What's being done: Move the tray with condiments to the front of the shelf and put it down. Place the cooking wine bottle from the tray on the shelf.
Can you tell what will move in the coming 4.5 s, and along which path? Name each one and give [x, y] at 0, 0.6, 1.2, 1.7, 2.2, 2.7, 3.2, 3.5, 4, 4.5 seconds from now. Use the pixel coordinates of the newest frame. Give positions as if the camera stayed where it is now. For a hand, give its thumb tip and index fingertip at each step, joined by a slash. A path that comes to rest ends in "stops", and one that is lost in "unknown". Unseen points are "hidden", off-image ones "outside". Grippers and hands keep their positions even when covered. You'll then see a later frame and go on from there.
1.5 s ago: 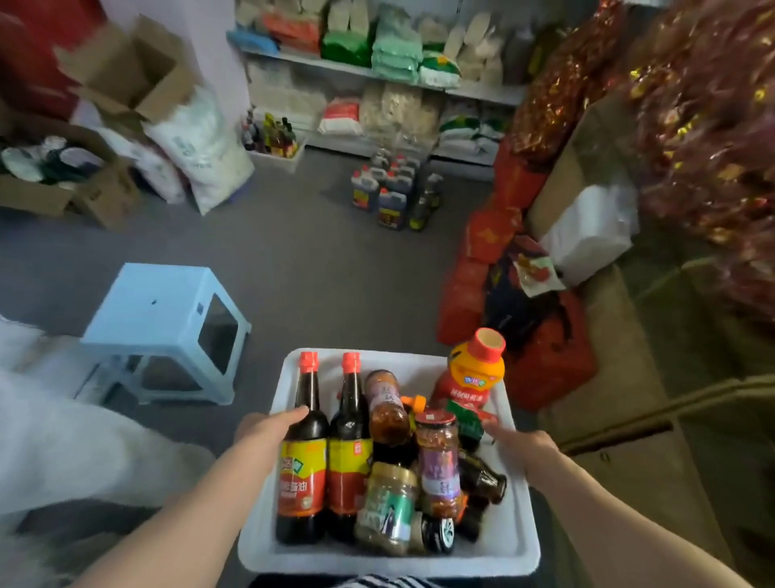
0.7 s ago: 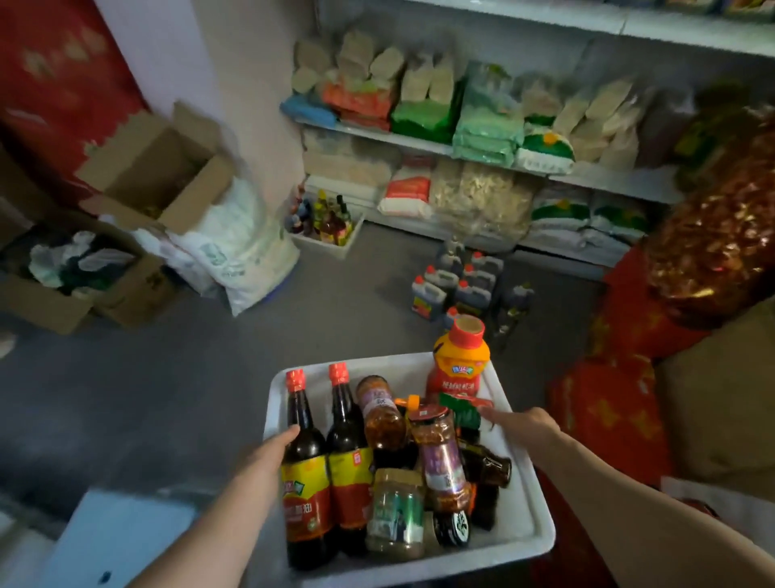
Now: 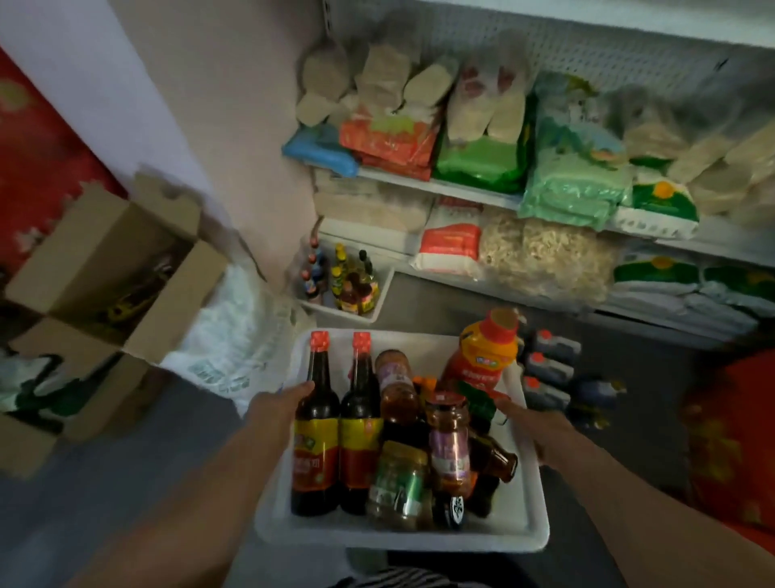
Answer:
white tray of condiments: [406, 436] [396, 302] [415, 299] [424, 307] [430, 313] stops
left hand: [316, 385]/[299, 393] [339, 251]/[326, 265] [375, 256]/[364, 271] [386, 274]/[379, 279] [394, 282]/[387, 289] [402, 273]/[397, 280] [406, 282]/[398, 284] [386, 284]/[377, 286] [352, 286]/[339, 284] [351, 292]/[348, 282]
right hand: [494, 395]/[514, 426] [459, 279]/[475, 302] [464, 292]/[473, 304] [464, 304]/[473, 317] [468, 310]/[477, 321] [469, 316]/[477, 332] [458, 311]/[463, 319] [431, 297]/[435, 301] [377, 287]/[382, 291] [363, 294]/[364, 298]

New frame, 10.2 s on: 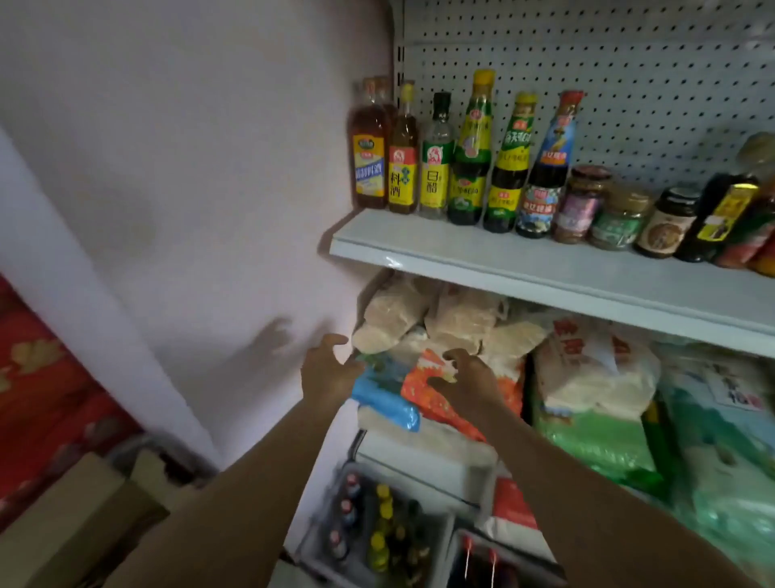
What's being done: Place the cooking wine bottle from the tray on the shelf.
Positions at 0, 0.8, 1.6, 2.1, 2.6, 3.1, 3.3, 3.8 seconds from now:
cooking wine bottle with red and yellow label: hidden [395, 546] [395, 546] [399, 543] [405, 560] [421, 542] [431, 523] [401, 387]
cooking wine bottle with red and yellow label: hidden [405, 567] [405, 567] [407, 566] [419, 581] [456, 565] [491, 548] [512, 392]
left hand: [365, 364]/[348, 343] [374, 572]/[363, 551] [404, 544]/[398, 526] [406, 537]/[401, 527] [406, 551]/[404, 543] [419, 511]/[416, 504] [419, 457]/[417, 451] [381, 255]/[389, 251]
right hand: [427, 381]/[444, 359] [434, 587]/[451, 573] [407, 563]/[417, 550] [405, 559]/[412, 547] [425, 574]/[423, 565] [472, 531]/[467, 530] [503, 483]/[497, 477] [535, 258]/[514, 267]

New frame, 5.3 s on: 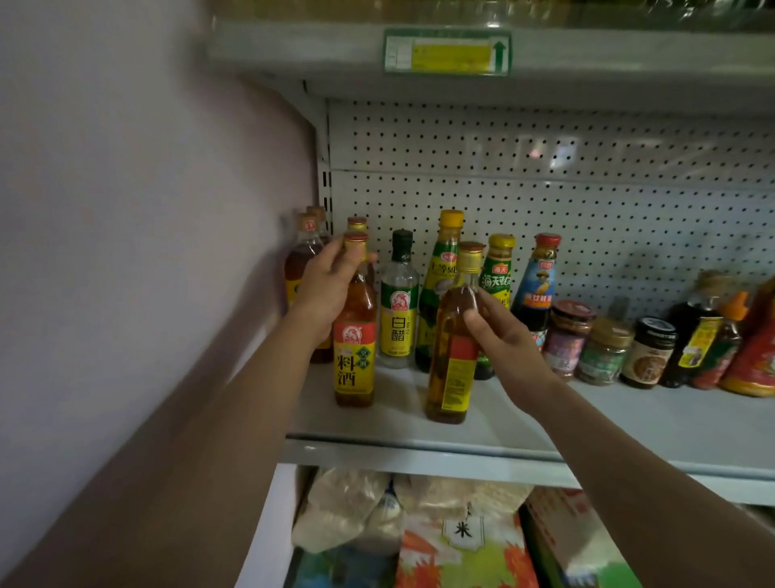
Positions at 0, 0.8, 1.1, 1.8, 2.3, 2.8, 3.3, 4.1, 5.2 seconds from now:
cooking wine bottle with red and yellow label: [355, 333] [355, 321] [355, 316] [329, 310] stops
cooking wine bottle with red and yellow label: [455, 346] [445, 340] [444, 339] [382, 344] [347, 343] [346, 335] [349, 318] [351, 300] [372, 309]
left hand: [363, 244]/[368, 238] [373, 365]/[350, 332] [370, 358]/[345, 334] [383, 299]/[361, 242] [362, 320]/[347, 231] [359, 313]/[349, 232] [363, 297]/[348, 221] [363, 280]/[350, 213] [392, 431]/[368, 376]
right hand: [467, 313]/[459, 287] [425, 374]/[447, 342] [427, 374]/[439, 345] [369, 412]/[393, 365] [346, 396]/[367, 360] [349, 387]/[370, 359] [352, 366]/[373, 354] [353, 345]/[372, 367] [454, 437]/[462, 390]

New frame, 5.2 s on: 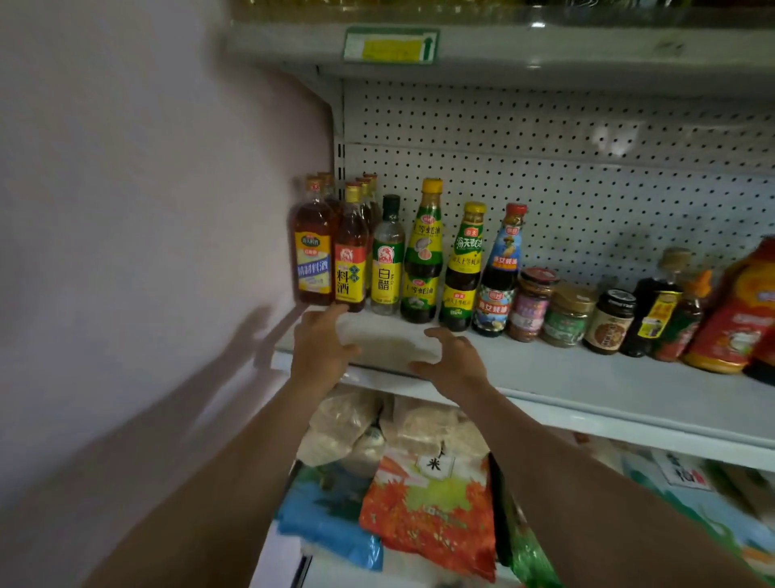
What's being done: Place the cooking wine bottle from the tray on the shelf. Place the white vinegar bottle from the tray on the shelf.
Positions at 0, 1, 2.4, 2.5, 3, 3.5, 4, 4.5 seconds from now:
white vinegar bottle with green cap: hidden outside outside outside outside outside [434, 516] [396, 309]
white vinegar bottle with green cap: hidden outside outside outside outside outside [554, 569] [509, 328]
left hand: [358, 352]/[345, 309] outside/[357, 577] outside outside outside [400, 581]/[394, 572] [420, 386]/[417, 382] [405, 213]/[399, 212]
right hand: [409, 364]/[425, 332] outside outside outside outside outside [528, 421]/[516, 419] [518, 222]/[505, 237]

